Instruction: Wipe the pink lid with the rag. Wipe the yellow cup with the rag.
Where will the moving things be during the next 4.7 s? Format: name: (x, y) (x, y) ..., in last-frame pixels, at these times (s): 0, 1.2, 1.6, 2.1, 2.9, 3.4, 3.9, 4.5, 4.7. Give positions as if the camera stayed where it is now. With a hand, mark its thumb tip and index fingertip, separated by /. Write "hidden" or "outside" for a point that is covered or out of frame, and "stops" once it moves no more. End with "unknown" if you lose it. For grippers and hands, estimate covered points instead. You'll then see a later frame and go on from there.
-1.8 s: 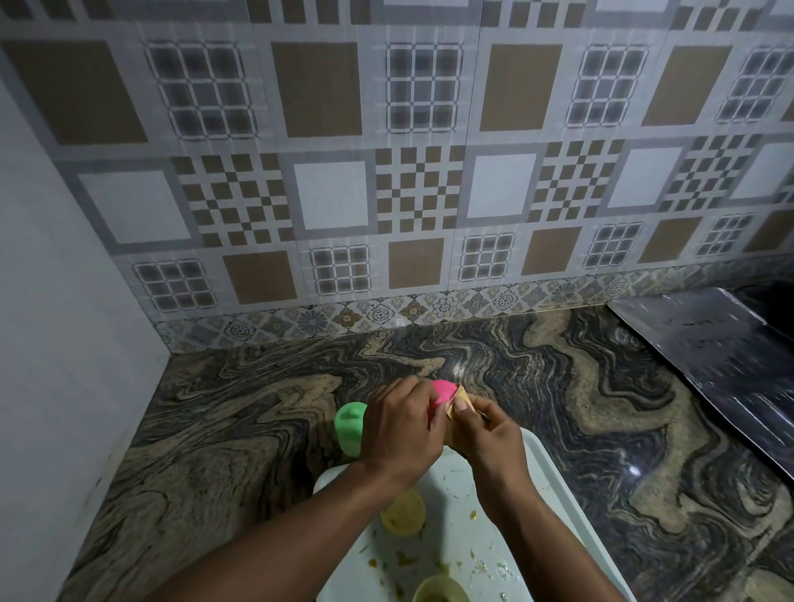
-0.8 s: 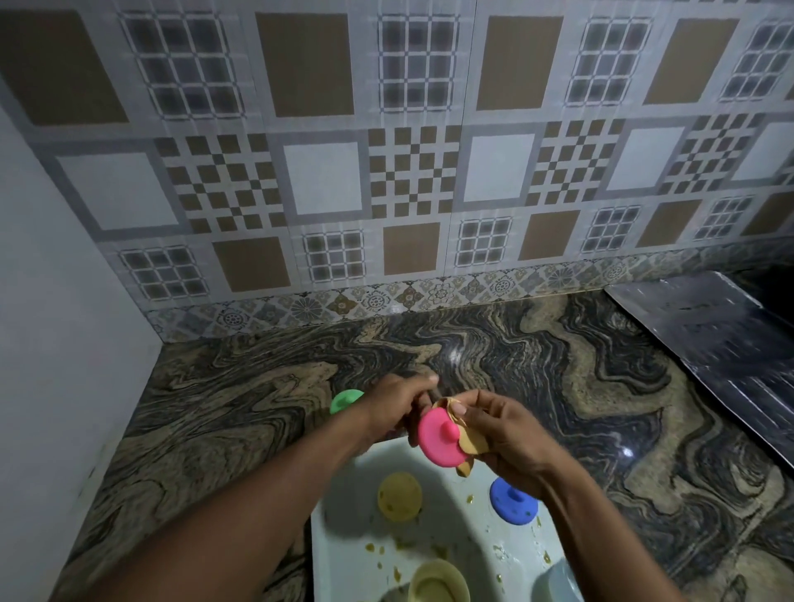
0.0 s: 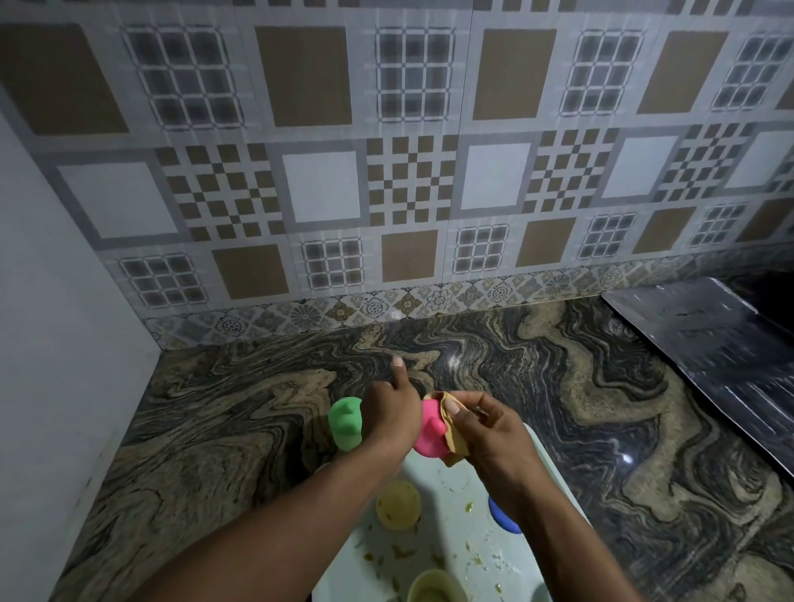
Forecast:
pink lid: (432, 428) (433, 416) (434, 406) (431, 399) (420, 381) (433, 382) (396, 378) (397, 396) (395, 398)
yellow-orange rag: (453, 431) (454, 417) (457, 407) (449, 397) (436, 389) (460, 389) (475, 398) (457, 408) (454, 411)
left hand: (395, 355)/(408, 398) (429, 348)/(439, 391) (417, 341)/(432, 385) (410, 332)/(423, 370) (393, 332)/(409, 366) (439, 377)/(450, 360) (397, 374)/(392, 365) (397, 395)/(390, 390) (396, 395)/(389, 392)
right hand: (447, 407)/(439, 405) (447, 393)/(440, 399) (449, 383)/(442, 388) (445, 376)/(434, 381) (437, 368)/(432, 373) (459, 367)/(449, 367) (483, 387)/(470, 378) (464, 391)/(449, 383) (475, 376)/(442, 386)

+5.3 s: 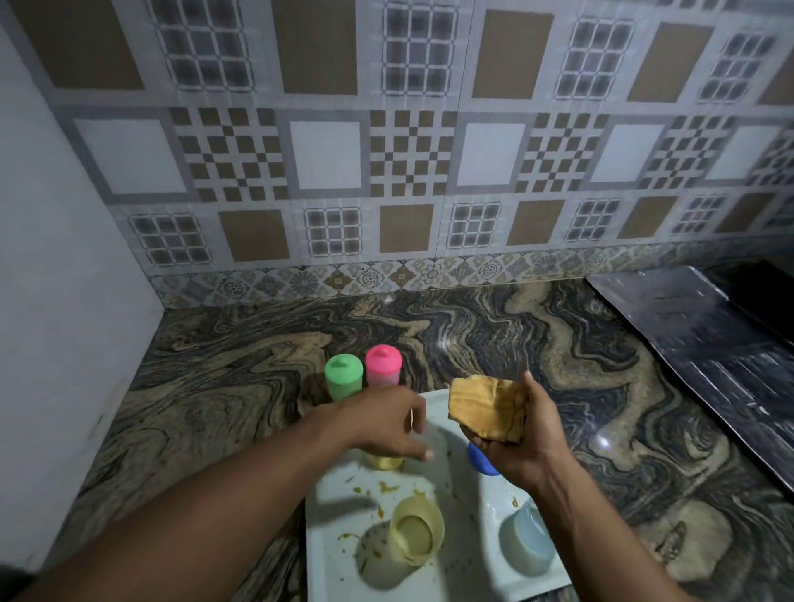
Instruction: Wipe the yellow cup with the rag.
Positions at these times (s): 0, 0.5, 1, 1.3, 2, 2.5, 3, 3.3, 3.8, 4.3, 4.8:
yellow-orange rag: (486, 407) (484, 437) (470, 410) (482, 418) (457, 418) (457, 409) (450, 407) (455, 376) (449, 395) (470, 337) (467, 340)
yellow cup: (416, 530) (415, 516) (447, 409) (452, 408) (453, 394) (451, 379) (435, 377) (432, 377) (438, 364) (441, 344) (441, 350)
left hand: (434, 458)/(418, 432) (421, 486)/(415, 477) (444, 378)/(435, 391) (460, 374)/(453, 374) (477, 369)/(468, 379) (460, 353)/(467, 356) (434, 345)/(444, 346) (445, 348)/(450, 349) (443, 334)/(452, 337) (456, 363)/(439, 316) (459, 375)/(444, 305)
right hand: (521, 369)/(477, 380) (516, 400)/(474, 407) (487, 400)/(464, 369) (477, 374)/(442, 376) (472, 368)/(435, 370) (477, 350)/(434, 362) (450, 351)/(406, 369) (456, 339)/(418, 352) (447, 340)/(401, 366) (473, 325)/(445, 330) (472, 328)/(448, 332)

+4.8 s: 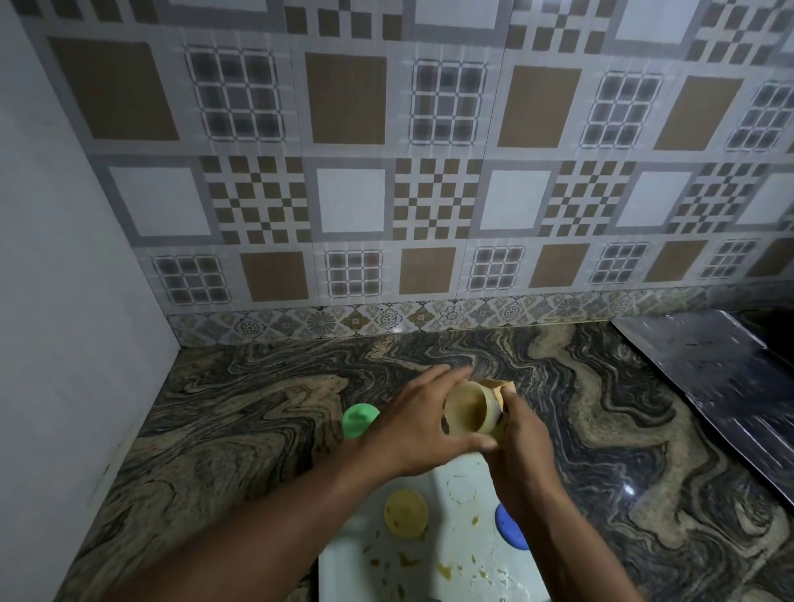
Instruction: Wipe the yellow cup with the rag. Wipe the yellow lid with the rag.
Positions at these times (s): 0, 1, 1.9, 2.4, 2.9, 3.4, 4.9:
yellow-orange rag: (499, 400) (487, 398) (521, 419) (522, 440) (492, 469) (466, 502) (470, 464)
yellow cup: (471, 411) (464, 419) (453, 390) (452, 405) stops
yellow lid: (406, 513) (406, 513) (406, 513) (406, 513) (406, 513) (413, 514) (452, 467)
left hand: (493, 442)/(474, 362) (475, 450)/(462, 372) (453, 415)/(458, 356) (449, 426)/(454, 386) (431, 478)/(439, 455) (418, 504)/(411, 492) (448, 436)/(439, 437)
right hand: (504, 387)/(477, 389) (494, 392)/(467, 392) (547, 397)/(513, 397) (541, 414)/(516, 420) (505, 448)/(487, 452) (474, 500)/(456, 491) (462, 434)/(461, 437)

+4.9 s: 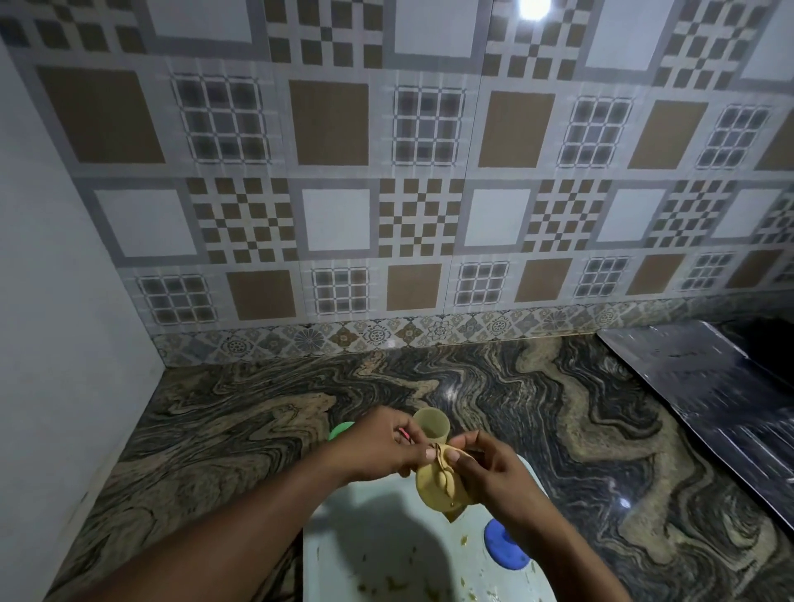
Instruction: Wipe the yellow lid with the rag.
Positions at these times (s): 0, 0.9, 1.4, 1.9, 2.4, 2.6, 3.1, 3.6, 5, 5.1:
yellow-orange rag: (455, 482) (463, 488) (475, 481) (464, 484) (473, 488) (464, 456) (465, 439) (454, 443) (456, 429) (471, 437)
yellow lid: (438, 485) (443, 495) (449, 471) (435, 488) (447, 493) (444, 454) (448, 428) (440, 422) (441, 409) (446, 424)
left hand: (433, 453)/(425, 455) (447, 464)/(437, 468) (449, 443)/(445, 458) (453, 407)/(429, 448) (450, 405)/(456, 456) (415, 376)/(429, 411) (405, 367)/(428, 398) (395, 371)/(415, 402) (403, 356)/(428, 392) (424, 363)/(446, 413)
right hand: (447, 451)/(447, 454) (457, 463)/(460, 462) (468, 458)/(466, 454) (453, 454)/(452, 457) (455, 458)/(457, 456) (458, 430)/(459, 431) (463, 421)/(459, 423) (453, 426)/(454, 426) (463, 411)/(466, 411) (472, 413)/(470, 415)

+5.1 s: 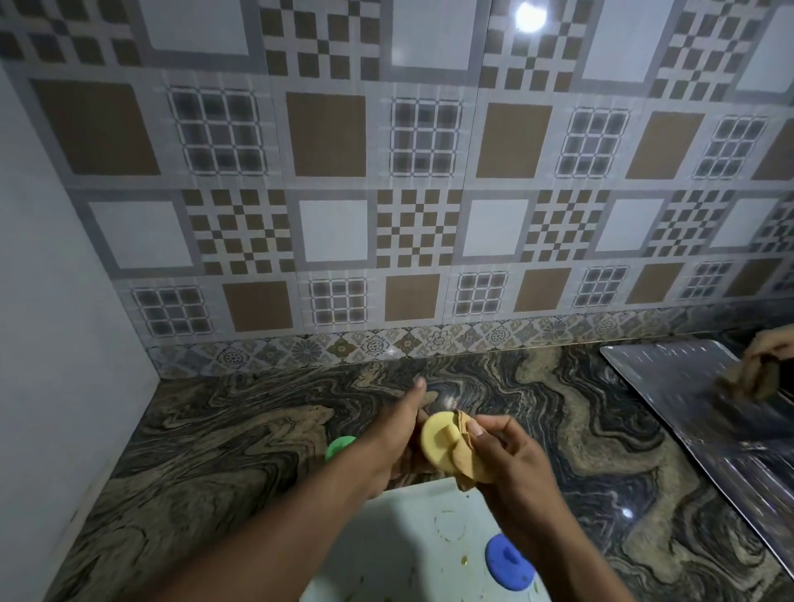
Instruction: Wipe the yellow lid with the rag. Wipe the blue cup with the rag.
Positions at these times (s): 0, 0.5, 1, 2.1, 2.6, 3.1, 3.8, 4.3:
yellow-orange rag: (469, 453) (465, 456) (468, 469) (501, 463) (510, 470) (498, 469) (606, 513) (661, 590)
yellow lid: (443, 441) (443, 437) (440, 459) (437, 437) (437, 438) (436, 438) (425, 429) (425, 429)
left hand: (420, 376)/(443, 428) (422, 378)/(433, 414) (443, 449)/(446, 439) (440, 427)/(434, 420) (442, 428)/(438, 419) (439, 429)/(436, 420) (547, 527)/(546, 508) outside
right hand: (470, 429)/(468, 430) (470, 435)/(468, 431) (472, 447)/(461, 452) (526, 434)/(486, 438) (534, 440)/(497, 446) (522, 439)/(488, 447) (665, 485)/(588, 478) (710, 562)/(656, 548)

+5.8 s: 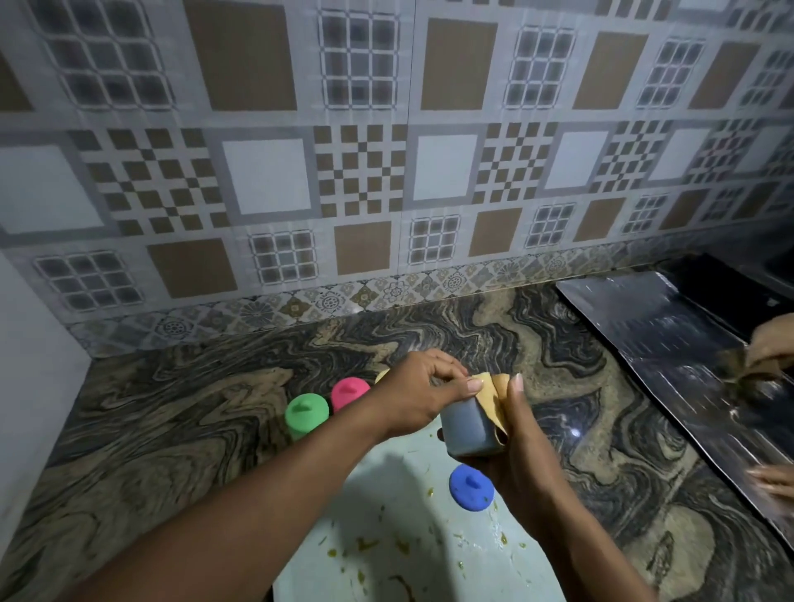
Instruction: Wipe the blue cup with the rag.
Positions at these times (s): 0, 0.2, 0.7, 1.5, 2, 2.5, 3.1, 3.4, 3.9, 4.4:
yellow-orange rag: (491, 401) (496, 398) (467, 446) (458, 441) (487, 375) (493, 370) (495, 361) (496, 361) (513, 384) (518, 408)
translucent blue cup: (466, 426) (461, 427) (460, 410) (452, 399) (444, 381) (455, 389) (456, 377) (456, 381) (448, 366) (449, 377)
left hand: (478, 383)/(474, 396) (479, 387)/(474, 398) (461, 371)/(469, 378) (443, 372)/(453, 375) (462, 395)/(441, 339) (471, 413)/(467, 353) (474, 398)/(452, 345) (475, 407)/(452, 340) (451, 388)/(445, 334) (444, 389)/(454, 355)
right hand: (510, 374)/(465, 386) (489, 386)/(454, 397) (482, 377)/(434, 394) (462, 384)/(411, 403) (476, 367)/(441, 369) (482, 362)/(454, 365) (487, 354)/(465, 359) (488, 354)/(463, 362) (521, 368)/(503, 366) (517, 398)/(508, 396)

